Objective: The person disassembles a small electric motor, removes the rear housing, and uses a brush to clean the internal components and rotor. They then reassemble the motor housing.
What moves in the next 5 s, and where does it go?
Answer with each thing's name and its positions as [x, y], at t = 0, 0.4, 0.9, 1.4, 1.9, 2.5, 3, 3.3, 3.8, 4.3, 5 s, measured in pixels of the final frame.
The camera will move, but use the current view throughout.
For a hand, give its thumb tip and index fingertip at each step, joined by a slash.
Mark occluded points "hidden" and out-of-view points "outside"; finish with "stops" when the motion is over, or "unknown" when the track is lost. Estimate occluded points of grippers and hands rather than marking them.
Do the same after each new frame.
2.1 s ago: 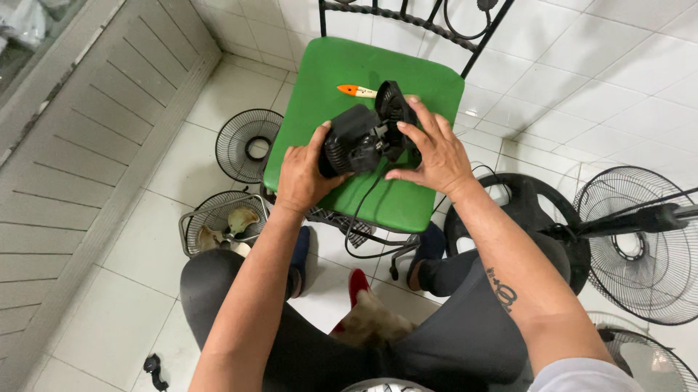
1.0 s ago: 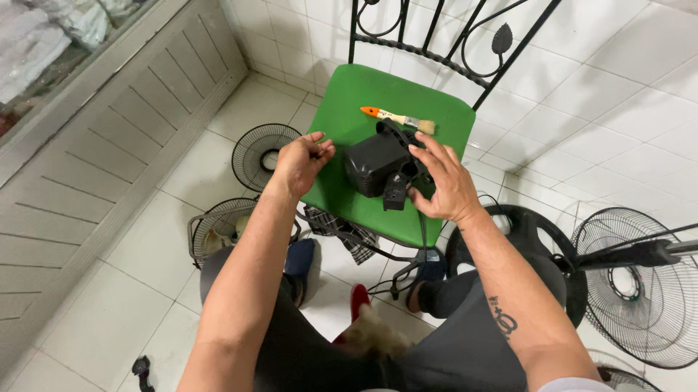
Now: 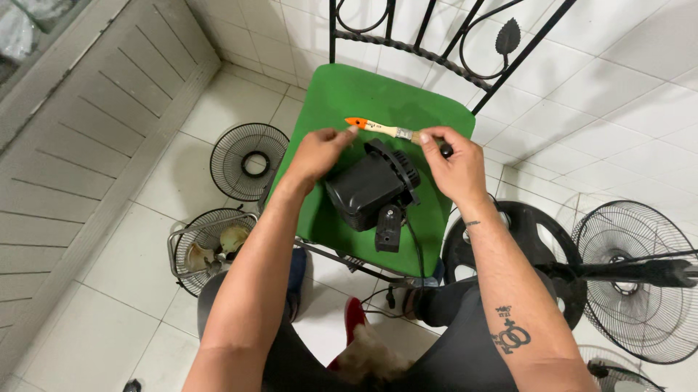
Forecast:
black vented motor cover: [396, 168] [399, 165] [396, 169] [396, 169] [396, 169] [393, 167] [394, 175] [391, 176] [397, 167] [426, 141] [412, 150]
paintbrush with orange-tipped handle: [384, 128] [384, 128] [384, 128] [384, 128] [384, 128] [384, 128] [371, 134] [385, 117] [447, 192] [483, 189] [465, 187]
small black knob: [446, 150] [417, 164] [429, 150] [431, 146] [435, 145] [419, 133] hidden hidden hidden hidden hidden
left hand: [353, 130]/[346, 145] [352, 159]/[331, 165] [335, 138]/[342, 129] [309, 122]/[319, 119] [320, 142]/[326, 116] [362, 175]/[337, 151] [379, 215]/[350, 161] [374, 218]/[353, 159] [377, 227]/[363, 151] [368, 224]/[357, 143] [364, 227]/[354, 153]
right hand: [421, 136]/[423, 132] [392, 170]/[397, 147] [405, 143]/[409, 139] [408, 138]/[412, 138] [411, 136]/[415, 135] [403, 132]/[402, 115] [374, 133]/[369, 103] [385, 133]/[381, 106] [408, 204]/[409, 147] [450, 164]/[425, 150] [438, 162]/[420, 176]

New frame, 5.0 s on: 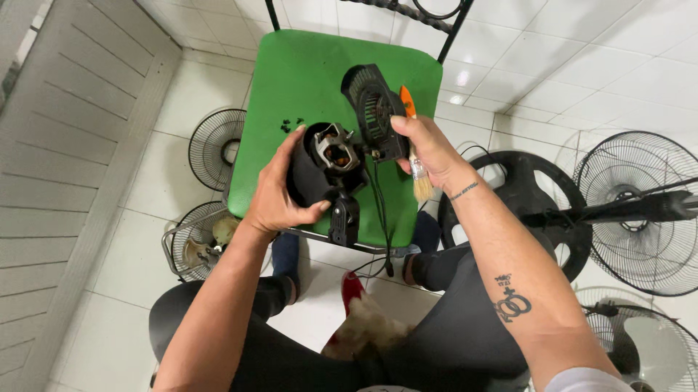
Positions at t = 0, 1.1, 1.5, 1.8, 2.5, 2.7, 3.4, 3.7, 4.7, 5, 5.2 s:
electric fan motor in black housing: [325, 163] [340, 115] [337, 114] [337, 113] [335, 123] [339, 124] [337, 123] [334, 122] [316, 111] stops
black vented motor cover: [375, 110] [419, 53] [418, 52] [414, 54] [391, 60] [396, 58] [397, 66] [409, 67] [354, 61] [360, 73] [352, 58]
paintbrush with orange-tipped handle: [414, 147] [426, 126] [421, 129] [419, 129] [417, 120] [418, 119] [419, 115] [415, 141] [447, 154] [365, 167] [385, 163]
left hand: [326, 204]/[302, 125] [330, 173]/[302, 78] [324, 174]/[297, 78] [322, 174]/[298, 78] [319, 180]/[292, 88] [320, 180]/[293, 92] [323, 175]/[292, 94] [320, 178]/[290, 94] [315, 165]/[272, 81] stops
right hand: [397, 120]/[384, 139] [462, 42]/[403, 59] [455, 49]/[402, 61] [449, 53]/[396, 63] [423, 96]/[395, 80] [426, 102]/[399, 77] [426, 73]/[398, 59] [403, 80]/[395, 80] [466, 157]/[518, 148] [367, 170]/[389, 158] [386, 174]/[409, 179]

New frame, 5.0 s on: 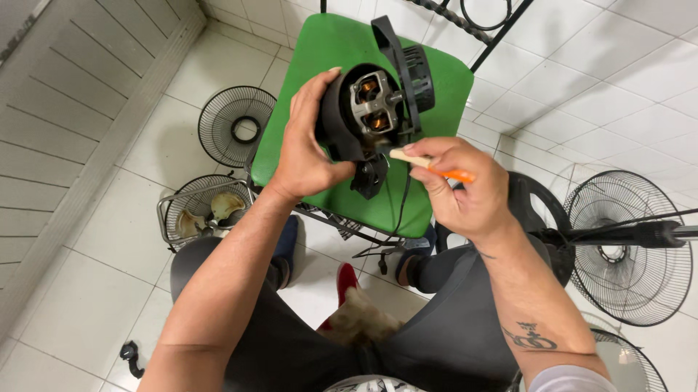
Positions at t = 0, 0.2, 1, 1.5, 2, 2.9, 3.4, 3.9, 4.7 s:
electric fan motor in black housing: [360, 111] [360, 107] [348, 100] [349, 95] [359, 104] [366, 114] [373, 114] [375, 110] [365, 107]
black vented motor cover: [408, 74] [404, 58] [396, 61] [391, 55] [379, 57] [405, 74] [411, 80] [414, 75] [396, 74]
paintbrush with orange-tipped handle: [423, 162] [446, 162] [565, 176] [473, 171] [486, 127] [437, 140] [415, 152] [430, 146] [503, 117]
left hand: [352, 159]/[335, 73] [353, 157]/[332, 70] [346, 154]/[314, 64] [349, 149]/[320, 60] [351, 157]/[335, 67] [355, 164]/[347, 74] [356, 161]/[352, 76] [364, 161]/[354, 74] [357, 157]/[340, 75]
right hand: [416, 167]/[444, 158] [437, 173]/[463, 180] [602, 188]/[646, 189] [487, 192]/[533, 192] [495, 142]/[528, 147] [453, 134]/[474, 130] [408, 154]/[414, 146] [428, 137]/[436, 133] [550, 102]/[556, 107]

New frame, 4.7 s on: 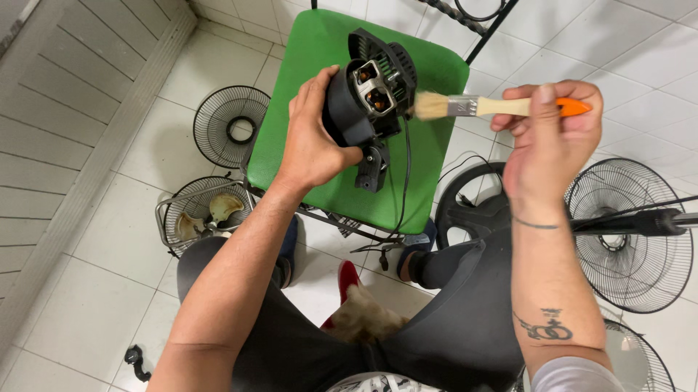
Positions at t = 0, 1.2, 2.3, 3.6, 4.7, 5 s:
electric fan motor in black housing: [360, 100] [364, 94] [366, 88] [375, 96] stops
black vented motor cover: [390, 65] [401, 57] [402, 40] [410, 54] [419, 42] [417, 45]
paintbrush with orange-tipped handle: [499, 107] [539, 78] [447, 124] [526, 105] [584, 151] [496, 146]
left hand: [354, 151]/[334, 68] [361, 144]/[338, 62] [362, 142]/[337, 53] [369, 146]/[350, 60] [365, 151]/[342, 52] [369, 147]/[343, 53]
right hand: [546, 89]/[552, 94] [566, 62]/[556, 71] [453, 122]/[461, 116] [571, 92]/[569, 101] [692, 166]/[663, 147] [538, 141]/[545, 140]

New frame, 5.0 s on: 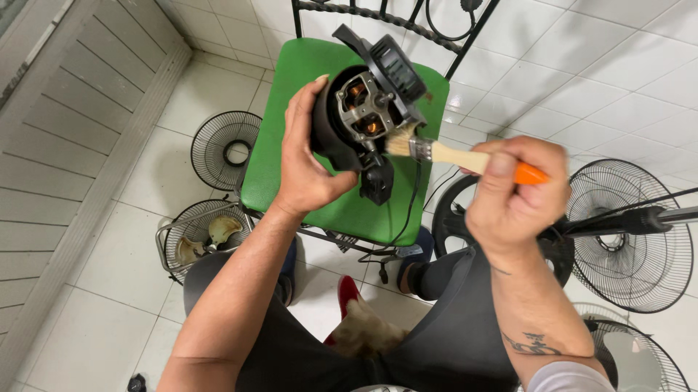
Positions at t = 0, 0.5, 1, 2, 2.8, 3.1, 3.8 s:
electric fan motor in black housing: [354, 114] [347, 109] [349, 117] [387, 142] [388, 134] [378, 135] [362, 129]
black vented motor cover: [388, 71] [376, 66] [379, 79] [417, 84] [420, 75] [424, 93] [411, 74]
paintbrush with orange-tipped handle: [464, 159] [430, 149] [516, 95] [467, 80] [492, 68] [571, 87] [492, 226]
left hand: [352, 165]/[321, 81] [346, 161]/[315, 79] [341, 174]/[323, 83] [361, 198]/[366, 95] [364, 191]/[364, 86] [361, 185]/[351, 92] [364, 176]/[323, 86]
right hand: [499, 154]/[508, 152] [438, 161]/[451, 146] [519, 145]/[529, 126] [451, 121]/[470, 93] [464, 119]/[495, 91] [592, 136]/[598, 117] [515, 280]/[512, 231]

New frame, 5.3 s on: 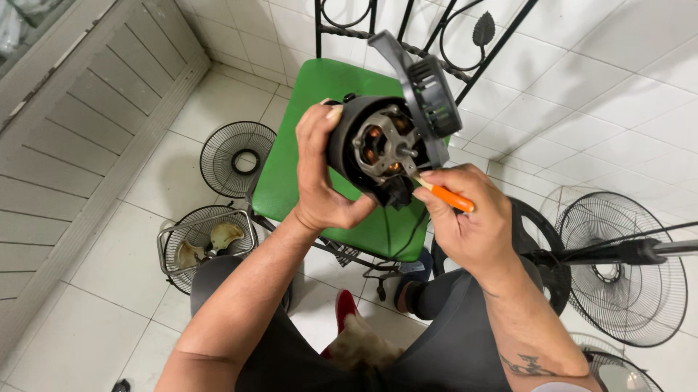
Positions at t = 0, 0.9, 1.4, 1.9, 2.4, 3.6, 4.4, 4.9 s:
electric fan motor in black housing: [374, 145] [373, 123] [366, 126] [347, 125] [339, 120] [372, 135] [386, 149] [392, 153]
black vented motor cover: [425, 96] [399, 78] [379, 77] [365, 83] [361, 80] [391, 81] [406, 90] [420, 103]
paintbrush with orange-tipped handle: [436, 189] [426, 160] [486, 128] [488, 135] [455, 135] [442, 131] [473, 125] [452, 123]
left hand: [377, 182]/[338, 113] [377, 170]/[338, 101] [372, 170]/[332, 103] [363, 166]/[319, 103] [357, 163]/[311, 102] [367, 177]/[343, 100] [375, 187]/[369, 117] [375, 193]/[376, 123]
right hand: [419, 191]/[432, 177] [421, 156]/[437, 151] [500, 147]/[513, 140] [519, 138]/[517, 142] [476, 129]/[467, 131] [468, 144]/[478, 138] [510, 123]/[512, 131] [478, 138]/[488, 130]

